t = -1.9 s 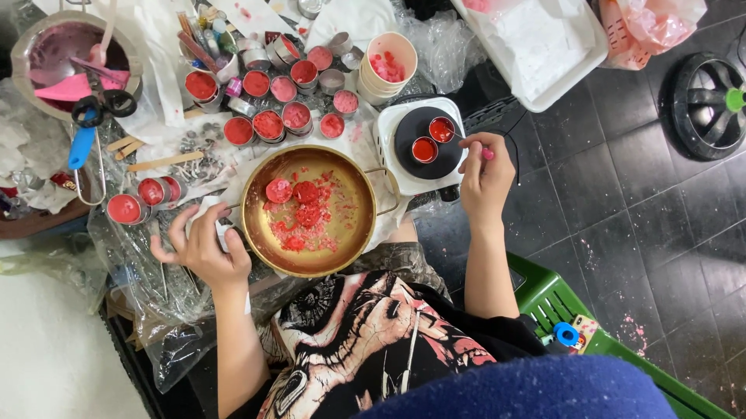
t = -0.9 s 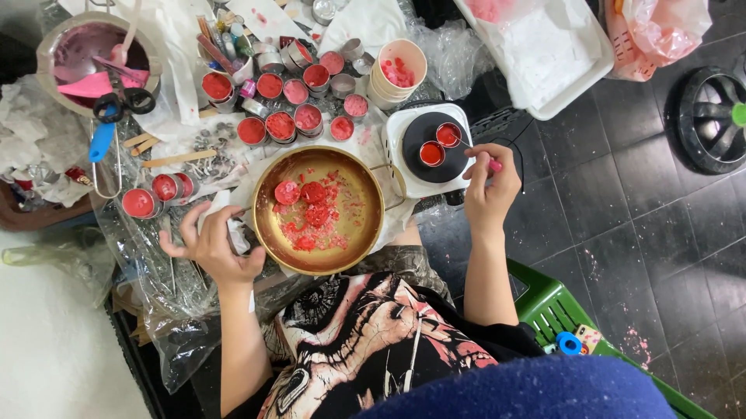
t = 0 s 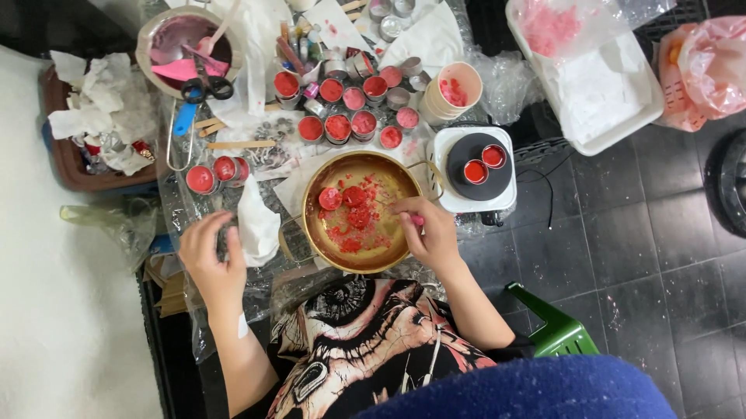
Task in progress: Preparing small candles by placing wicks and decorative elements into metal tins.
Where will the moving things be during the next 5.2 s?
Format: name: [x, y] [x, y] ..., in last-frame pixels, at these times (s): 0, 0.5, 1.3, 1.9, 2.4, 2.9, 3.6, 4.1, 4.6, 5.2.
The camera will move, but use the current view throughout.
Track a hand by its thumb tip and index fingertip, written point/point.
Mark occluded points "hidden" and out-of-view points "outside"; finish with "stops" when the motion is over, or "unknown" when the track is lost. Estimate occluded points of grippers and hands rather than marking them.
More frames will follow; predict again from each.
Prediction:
pink-handled needle tool: [410, 216] [353, 218] [360, 220] [365, 222] [404, 203] [397, 216] [356, 235] [316, 233] [321, 225] [350, 229]
white paper tissue: [258, 223] [275, 229] [259, 254] [266, 228] stops
metal tweezers: hidden hidden hidden [236, 223] [358, 211] [351, 203] [363, 217] [460, 191] [440, 202] [406, 207]
left hand: [240, 228]/[231, 218] [300, 233]/[291, 211] [243, 235]/[233, 227] [247, 226]/[240, 221] [364, 215]/[366, 204] [343, 208]/[354, 199] [353, 227]/[360, 228] [317, 220]/[325, 218] [320, 220]/[326, 213] [357, 228]/[365, 223]
right hand: [404, 212]/[400, 207] [342, 215]/[337, 206] [278, 231]/[274, 218] [356, 223]/[345, 218] [419, 207]/[407, 202] [401, 218]/[394, 219] [366, 223]/[358, 209] [464, 198]/[452, 179] [445, 211]/[441, 192] [417, 211]/[417, 208]

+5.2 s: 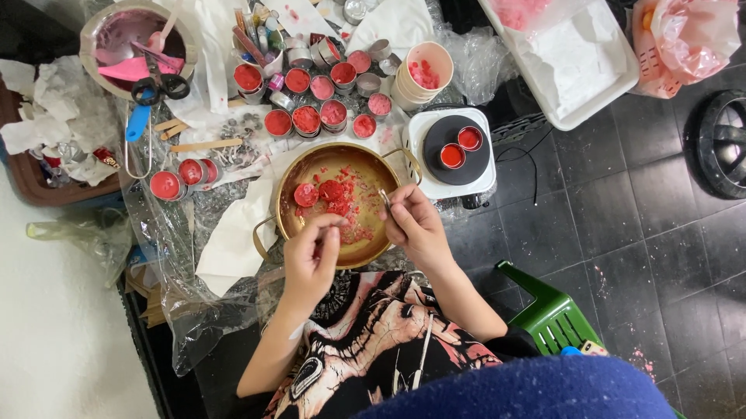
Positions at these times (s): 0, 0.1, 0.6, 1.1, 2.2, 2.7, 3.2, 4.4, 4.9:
pink-handled needle tool: [330, 230] [336, 228] [341, 224] [279, 217] [281, 213] stops
metal tweezers: [386, 203] [384, 204] [383, 204] [479, 178] [471, 167] [471, 168] [444, 179] [349, 196] [349, 198]
small metal candle tin: [452, 156] [452, 156] [452, 156] [452, 156] [453, 156] [454, 157] [424, 169] [328, 193] [325, 192]
left hand: [336, 229]/[344, 223] [342, 230]/[347, 222] [341, 229]/[342, 221] [283, 220]/[285, 213] [280, 218]/[280, 212] [280, 218]/[280, 212] [281, 217]/[282, 211] [280, 213]/[282, 206] [280, 212]/[281, 205]
right hand: [397, 206]/[397, 203] [396, 206]/[394, 203] [395, 204]/[393, 202] [468, 179]/[476, 168] [471, 168]/[472, 164] [471, 169]/[473, 164] [448, 179]/[448, 174] [353, 195]/[349, 199] [353, 196]/[351, 204]

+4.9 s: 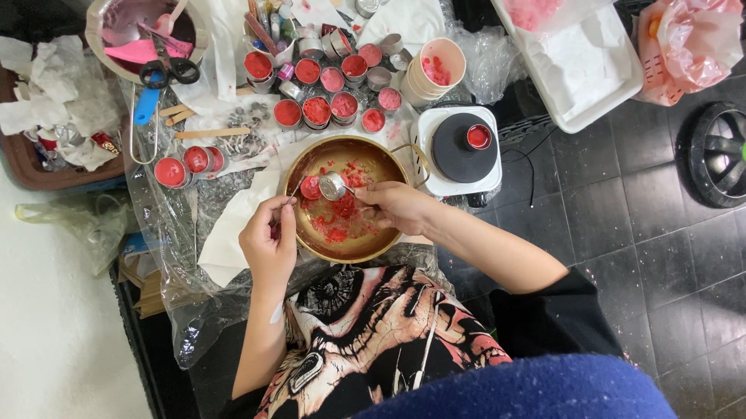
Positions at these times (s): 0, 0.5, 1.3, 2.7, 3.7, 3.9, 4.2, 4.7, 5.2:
metal tweezers: [356, 193] [359, 192] [362, 190] hidden [499, 149] [498, 150] stops
small metal candle tin: [332, 186] [336, 184] [340, 183] [367, 1] stops
right hand: [360, 191]/[357, 200] [364, 190]/[360, 196] [368, 189]/[361, 196] [382, 23]/[377, 14] [501, 156]/[504, 146] [499, 157]/[501, 148] stops

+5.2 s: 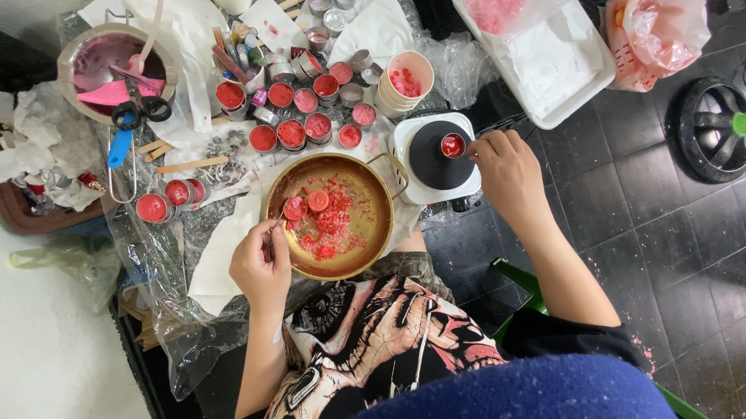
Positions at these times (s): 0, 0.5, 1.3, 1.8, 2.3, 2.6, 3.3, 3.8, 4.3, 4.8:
metal tweezers: [467, 154] [454, 166] [332, 213] [335, 204] [338, 196] [339, 195] [341, 203] [343, 197] [358, 51] [361, 34]
small metal candle tin: [452, 145] [435, 157] [311, 213] [311, 202] [315, 194] [315, 193] [312, 195] [320, 196] [340, 45] [345, 42]
left hand: [277, 226]/[275, 223] [276, 225]/[275, 223] [270, 229]/[268, 223] [270, 227]/[269, 222] [270, 225]/[267, 221] [271, 225]/[268, 223] [264, 227]/[262, 224] [263, 231]/[263, 227] [206, 220]/[202, 216] [224, 221]/[218, 215]
right hand: [473, 159]/[471, 152] [463, 170]/[459, 161] [340, 213]/[337, 210] [339, 201]/[336, 209] [346, 195]/[344, 205] [347, 194]/[345, 204] [344, 197]/[341, 205] [347, 199]/[347, 191] [361, 50]/[365, 42] [378, 30]/[370, 20]

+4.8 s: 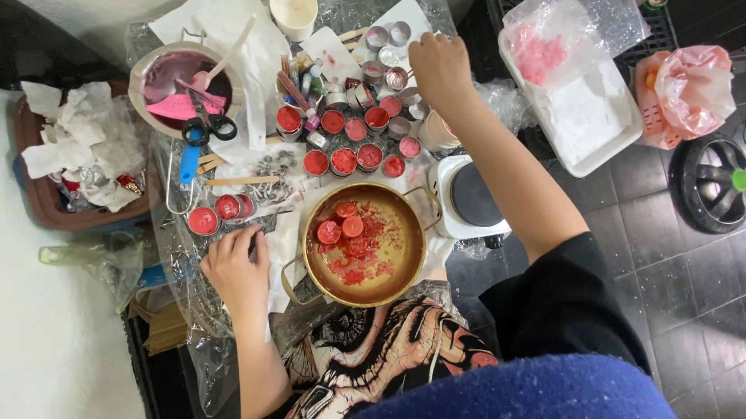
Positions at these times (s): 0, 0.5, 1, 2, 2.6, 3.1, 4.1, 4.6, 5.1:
metal tweezers: [411, 72] [387, 203] [376, 232] [399, 239] [397, 240] [316, 220] [260, 219] hidden hidden
small metal candle tin: [203, 220] [203, 220] [206, 234] [355, 255] [353, 259] [258, 266] [229, 258] [238, 254] [267, 243]
left hand: [262, 235]/[257, 229] [231, 229]/[207, 224] [219, 236]/[181, 223] [340, 260]/[351, 234] [343, 267]/[352, 237] [258, 269]/[264, 247] [222, 255]/[226, 244] [232, 253]/[236, 243] [254, 244]/[264, 231]
right hand: [428, 70]/[422, 61] [390, 207]/[393, 195] [380, 238]/[378, 229] [368, 249]/[394, 249] [365, 249]/[393, 248] [325, 228]/[325, 216] [271, 224]/[262, 216] [282, 194]/[278, 176] [360, 199]/[350, 198]

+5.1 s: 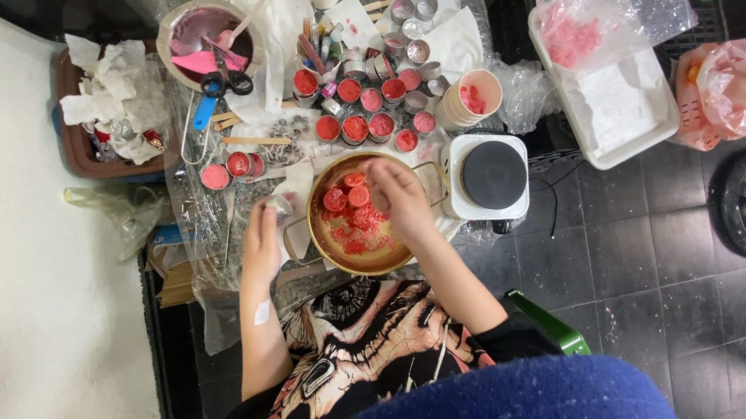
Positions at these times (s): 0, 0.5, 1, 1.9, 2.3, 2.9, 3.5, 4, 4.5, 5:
small metal candle tin: [280, 206] [332, 213] [349, 215] [353, 226] [350, 224] [354, 225] [354, 231] stops
left hand: [268, 208]/[280, 198] [309, 210]/[333, 195] [332, 213]/[353, 198] [330, 217]/[360, 207] [328, 219]/[356, 204] [335, 223]/[360, 207] [335, 228]/[361, 213] [334, 227]/[361, 211] [328, 226]/[360, 213] [328, 221]/[369, 215]
right hand: [375, 171]/[365, 170] [366, 220]/[363, 211] [382, 218]/[381, 209] [383, 216]/[383, 207] [386, 222]/[385, 214] stops

